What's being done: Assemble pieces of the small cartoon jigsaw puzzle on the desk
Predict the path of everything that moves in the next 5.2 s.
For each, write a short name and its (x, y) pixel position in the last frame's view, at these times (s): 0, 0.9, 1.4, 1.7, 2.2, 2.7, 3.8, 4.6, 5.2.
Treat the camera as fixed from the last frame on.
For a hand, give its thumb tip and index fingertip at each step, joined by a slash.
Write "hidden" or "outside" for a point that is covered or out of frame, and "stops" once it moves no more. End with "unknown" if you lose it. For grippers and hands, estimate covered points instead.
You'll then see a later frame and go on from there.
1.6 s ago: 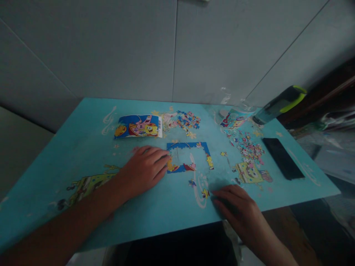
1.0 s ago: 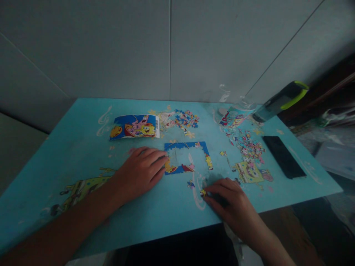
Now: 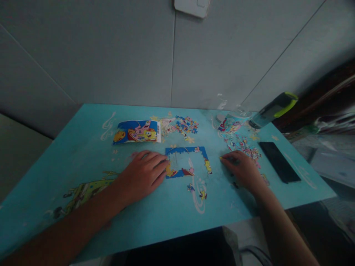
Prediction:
yellow patterned puzzle piece: (222, 158) (211, 167) (212, 166) (212, 165) (214, 165) (206, 171) (196, 171) (203, 185) (204, 185)
right hand: (223, 159)/(222, 159) (215, 165)/(215, 167) (217, 164)/(215, 165) (217, 166)/(216, 165) (218, 165)/(216, 165) (210, 171)/(202, 170) (200, 174)/(198, 171) (208, 192)/(205, 190) (206, 196)/(202, 193)

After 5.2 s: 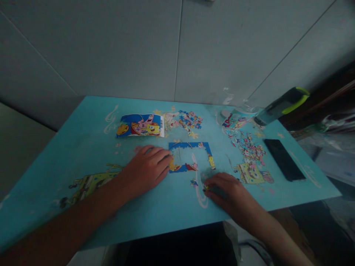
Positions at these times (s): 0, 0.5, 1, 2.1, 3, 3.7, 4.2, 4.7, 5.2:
yellow and dark blue puzzle piece: (206, 188) (209, 185) (208, 167) stops
right hand: (209, 191)/(205, 188) (212, 188)/(210, 190) (212, 167)/(210, 166) (213, 175)/(208, 167) (211, 169)/(207, 166) (212, 170)/(205, 165) (212, 170)/(207, 166) (219, 173)/(213, 167) (215, 176)/(209, 169)

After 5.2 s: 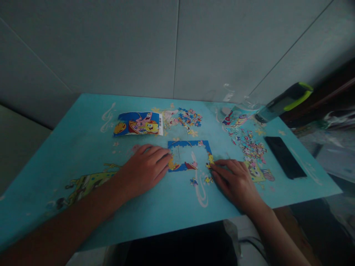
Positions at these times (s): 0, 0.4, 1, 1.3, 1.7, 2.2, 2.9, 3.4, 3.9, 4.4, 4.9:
yellow patterned puzzle piece: (208, 180) (208, 180) (208, 180) (208, 179) (208, 177) (206, 161) (206, 162) (202, 164) stops
right hand: (215, 175)/(209, 167) (213, 170)/(210, 167) (216, 184)/(211, 178) (214, 183)/(210, 179) (215, 178)/(213, 178) (211, 160)/(206, 160) (211, 162)/(208, 160) (209, 167)/(205, 164) (210, 168)/(205, 164) (209, 169)/(206, 167) (208, 169)/(206, 167)

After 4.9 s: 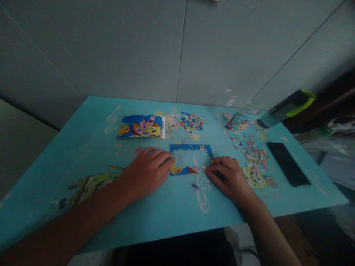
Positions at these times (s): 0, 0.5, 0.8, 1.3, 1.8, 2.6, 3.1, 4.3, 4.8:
right hand: (209, 174)/(208, 172) (214, 176)/(212, 174) (213, 175)/(210, 172) (214, 176)/(208, 173) (215, 176)/(212, 170) (213, 177)/(208, 174) (211, 174)/(206, 172) (212, 180)/(206, 176) (199, 191)/(195, 184)

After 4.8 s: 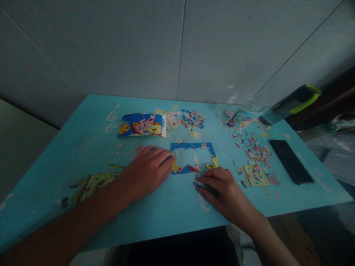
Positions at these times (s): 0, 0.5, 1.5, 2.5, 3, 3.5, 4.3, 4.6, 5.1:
blue and pink puzzle piece: (196, 184) (195, 184) (205, 167) (201, 168) stops
right hand: (201, 189)/(196, 182) (200, 189)/(194, 183) (210, 168)/(206, 163) (207, 170)/(202, 166) (215, 174)/(207, 167) (212, 178)/(200, 168) (212, 180)/(202, 170) (212, 180)/(202, 170) (220, 171)/(214, 163)

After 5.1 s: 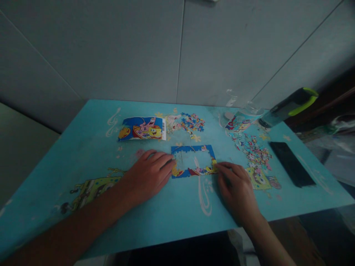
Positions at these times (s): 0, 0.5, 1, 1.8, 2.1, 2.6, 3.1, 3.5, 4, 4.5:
left hand: (171, 171)/(176, 165) (173, 173)/(177, 165) (177, 173)/(180, 156) (177, 171)/(183, 155) (176, 170)/(183, 155) (175, 169)/(183, 156) (174, 169)/(177, 154) (174, 169)/(178, 155) stops
right hand: (221, 174)/(214, 166) (217, 172)/(212, 165) (210, 159)/(204, 151) (210, 162)/(202, 149) (209, 162)/(201, 149) (211, 161)/(209, 148) (217, 162)/(213, 154) (216, 163)/(208, 153) (216, 164)/(208, 156) (224, 161)/(219, 154)

